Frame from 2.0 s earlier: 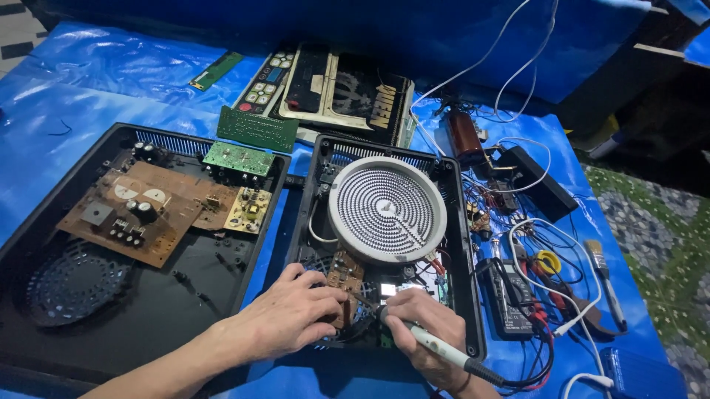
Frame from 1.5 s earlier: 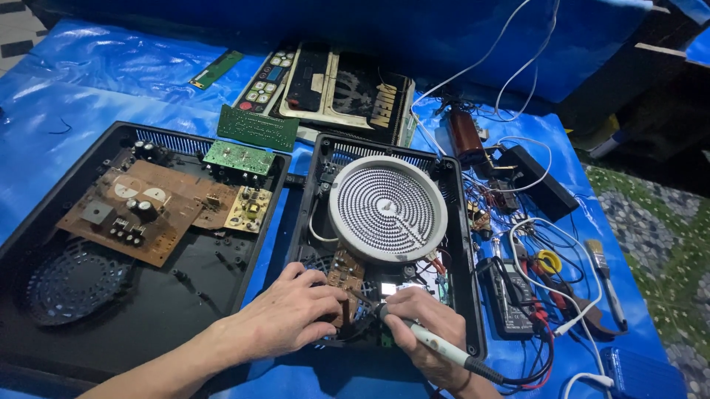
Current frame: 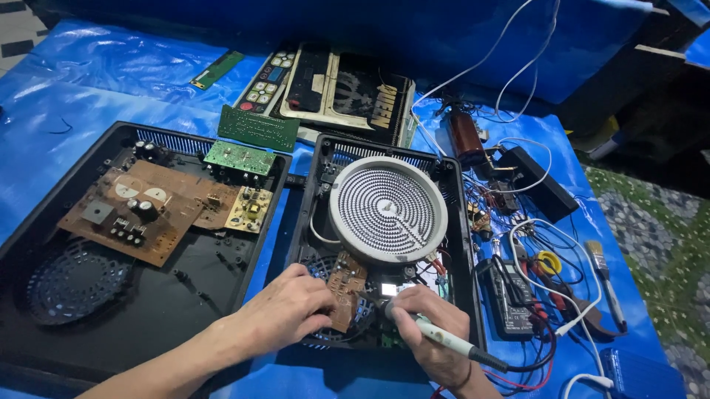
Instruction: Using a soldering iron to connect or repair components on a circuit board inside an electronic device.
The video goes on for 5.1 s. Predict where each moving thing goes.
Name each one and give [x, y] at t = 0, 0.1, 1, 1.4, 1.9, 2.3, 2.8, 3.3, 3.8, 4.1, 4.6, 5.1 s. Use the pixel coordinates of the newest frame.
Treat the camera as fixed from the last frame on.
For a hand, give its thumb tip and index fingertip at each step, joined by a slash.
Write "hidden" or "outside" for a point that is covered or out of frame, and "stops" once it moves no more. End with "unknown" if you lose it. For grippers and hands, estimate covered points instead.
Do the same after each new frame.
white soldering iron: [430, 331] [430, 328] [432, 332] [440, 319] [433, 318] [430, 317] [426, 318] [440, 328] [435, 333] [426, 330] [433, 331] [433, 333]
left hand: [335, 324]/[330, 317] [335, 326]/[340, 314] [334, 329]/[333, 324] [327, 329]/[332, 318] [333, 330]/[335, 322] [337, 327]/[339, 321] [336, 327]/[343, 308] [335, 337]/[334, 324] stops
right hand: [392, 309]/[390, 314] [392, 309]/[389, 310] [393, 311]/[391, 319] [409, 295]/[406, 307] [399, 300]/[394, 301] [395, 301]/[392, 299] [392, 306]/[388, 299] [402, 307]/[397, 312] [397, 314]/[392, 319] [389, 314]/[386, 319] [396, 311]/[392, 320] [395, 314]/[392, 321]

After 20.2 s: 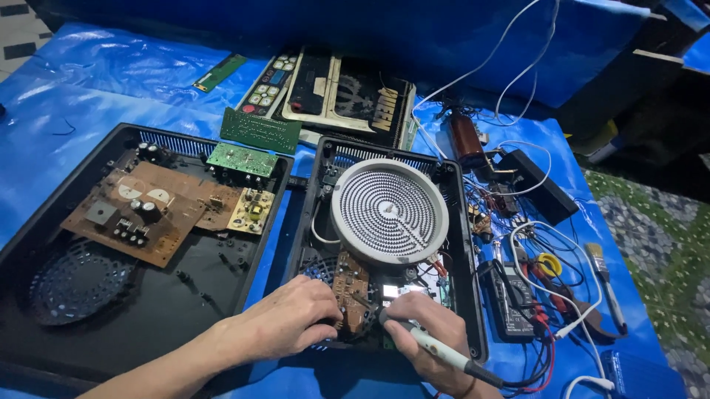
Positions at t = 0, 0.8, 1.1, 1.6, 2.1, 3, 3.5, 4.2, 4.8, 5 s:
white soldering iron: [426, 341] [417, 343] [417, 344] [416, 342] [413, 342] [413, 343] [412, 341] [420, 338] [426, 330] [426, 331]
right hand: [386, 322]/[385, 322] [380, 329]/[377, 324] [380, 330]/[377, 323] [378, 328]/[376, 321] [377, 330]/[376, 323] [375, 333]/[375, 322] [374, 333]/[374, 318] [379, 326]/[379, 317] [389, 315]/[384, 310] [387, 315]/[383, 312]

